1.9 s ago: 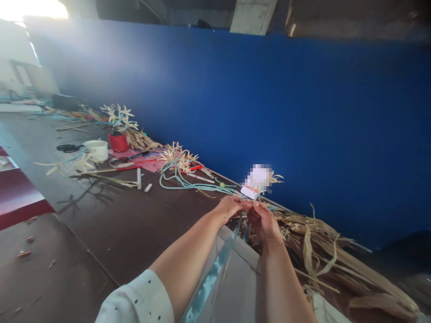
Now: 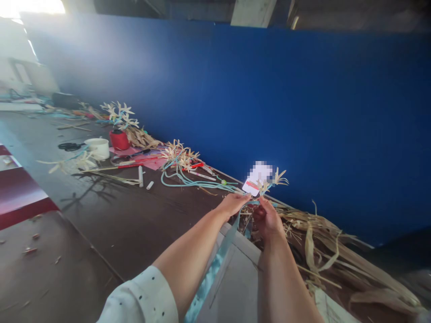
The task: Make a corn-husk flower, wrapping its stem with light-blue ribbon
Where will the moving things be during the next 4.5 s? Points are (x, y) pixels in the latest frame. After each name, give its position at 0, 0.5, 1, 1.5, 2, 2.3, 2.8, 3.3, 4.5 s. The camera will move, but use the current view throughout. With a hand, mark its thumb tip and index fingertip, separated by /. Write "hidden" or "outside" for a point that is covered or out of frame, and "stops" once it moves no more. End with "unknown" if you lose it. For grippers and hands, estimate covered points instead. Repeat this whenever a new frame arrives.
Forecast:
left hand: (253, 195)/(251, 206) (253, 201)/(251, 203) (249, 194)/(253, 195) (252, 198)/(250, 201) (247, 191)/(246, 196) (247, 189)/(246, 195) (245, 191)/(244, 196) (250, 197)/(251, 197) (253, 198)/(250, 202)

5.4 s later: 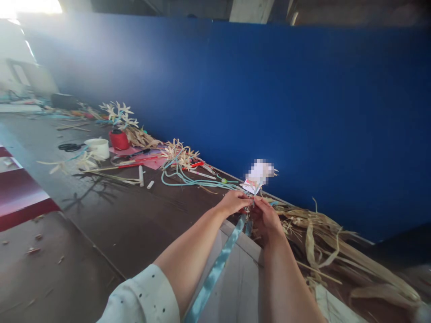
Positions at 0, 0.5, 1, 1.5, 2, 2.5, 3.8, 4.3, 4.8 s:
light-blue satin ribbon: (220, 263) (221, 263) (220, 264) (220, 260) (224, 254) (227, 254) (224, 254) (224, 255) (223, 258)

